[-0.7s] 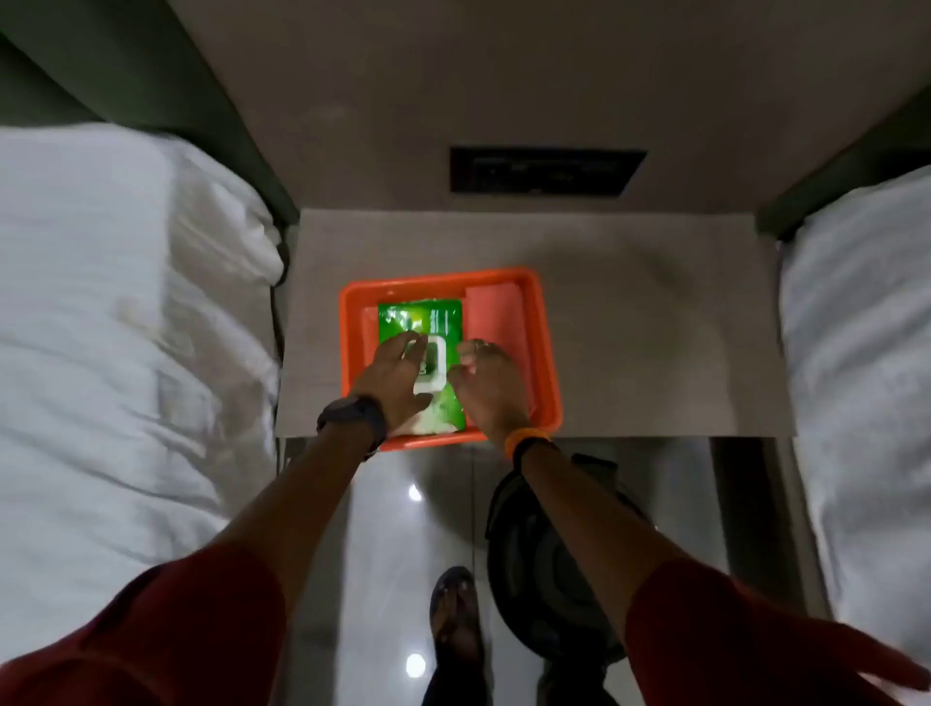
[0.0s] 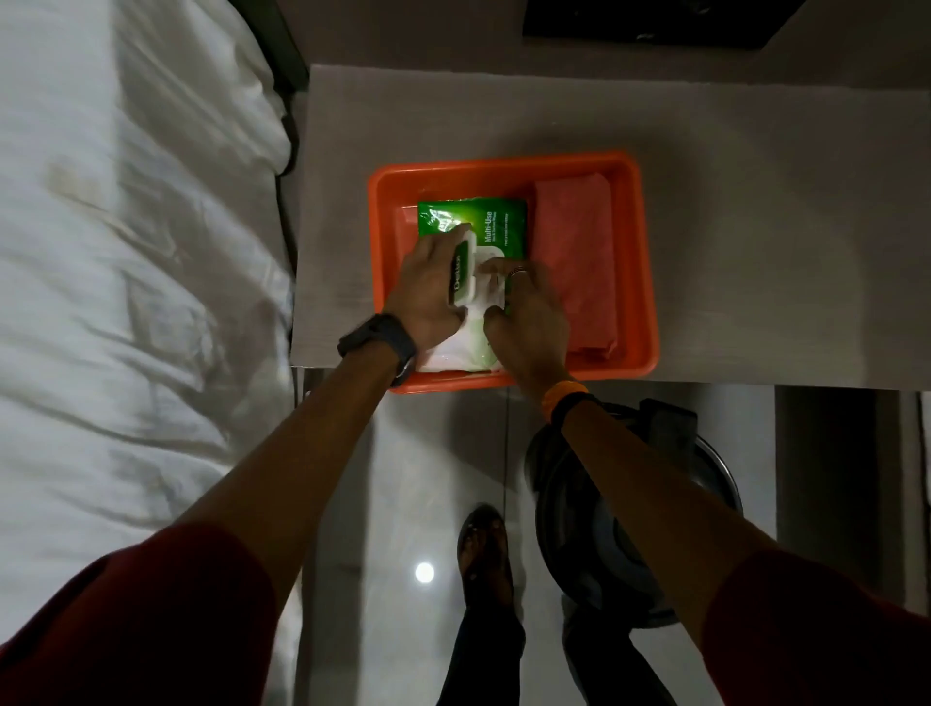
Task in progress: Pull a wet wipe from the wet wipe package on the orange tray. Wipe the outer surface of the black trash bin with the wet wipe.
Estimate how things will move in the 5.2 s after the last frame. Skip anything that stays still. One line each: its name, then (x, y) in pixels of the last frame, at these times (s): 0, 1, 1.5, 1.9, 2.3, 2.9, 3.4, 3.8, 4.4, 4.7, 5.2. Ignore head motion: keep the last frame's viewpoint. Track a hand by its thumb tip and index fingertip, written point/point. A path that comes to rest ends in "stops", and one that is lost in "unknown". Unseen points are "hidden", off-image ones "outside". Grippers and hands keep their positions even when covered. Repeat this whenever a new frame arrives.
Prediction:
white wet wipe: hidden (671, 330) (771, 468) (807, 514) (822, 515) (766, 528) (694, 493) (653, 521) (699, 494) (692, 523) (678, 502)
black pedal trash bin: (633, 517) (633, 517) (633, 517) (633, 517) (633, 517) (598, 520) (613, 527) (605, 533) (603, 536) (586, 524) (611, 536)
green wet wipe package: (470, 284) (467, 276) (449, 283) stops
left hand: (461, 311)/(451, 227) (510, 337)/(503, 297) (770, 455)/(769, 449) (816, 524)/(806, 505) (762, 473)/(778, 470) (721, 596)/(713, 542) (626, 576)/(635, 530) (619, 563)/(631, 522) (651, 508)/(642, 471) (625, 457)/(615, 424) (701, 562)/(671, 560)
right hand: (490, 309)/(495, 264) (687, 352)/(682, 353) (776, 488)/(788, 465) (824, 518)/(790, 503) (867, 525)/(854, 521) (780, 542)/(778, 552) (673, 508)/(685, 480) (660, 550)/(657, 511) (703, 500)/(690, 482) (701, 557)/(682, 517) (693, 534)/(666, 509)

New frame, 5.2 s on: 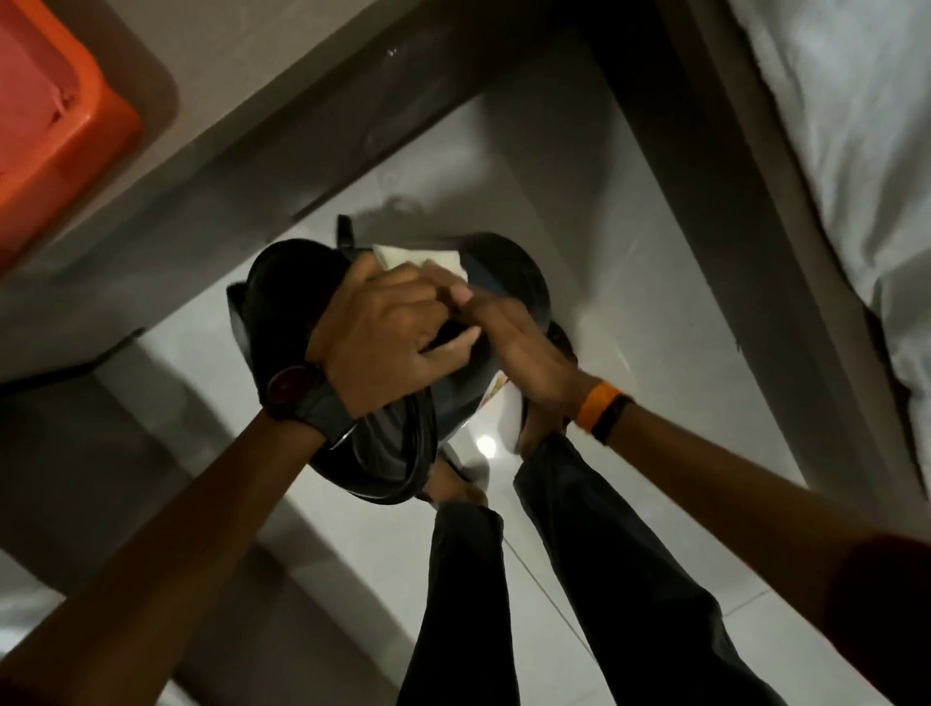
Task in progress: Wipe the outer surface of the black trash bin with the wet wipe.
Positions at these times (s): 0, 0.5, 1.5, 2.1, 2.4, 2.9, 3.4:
white wet wipe: (420, 265) (471, 327) (475, 310) (477, 304) (544, 237) hidden hidden
black pedal trash bin: (396, 357) (424, 372) (436, 341) (425, 339) (417, 331) (379, 302) (389, 317)
left hand: (469, 321)/(428, 343) (325, 219)/(323, 267) (389, 242)/(367, 287) (353, 216)/(337, 245) (342, 183)/(327, 216) (516, 389)/(539, 354) (491, 408)/(510, 327)
right hand: (455, 292)/(421, 283) (500, 372)/(468, 332) (473, 370)/(448, 320) (486, 356)/(462, 307) (540, 244)/(531, 238) (534, 350)/(521, 350) (523, 383)/(520, 381)

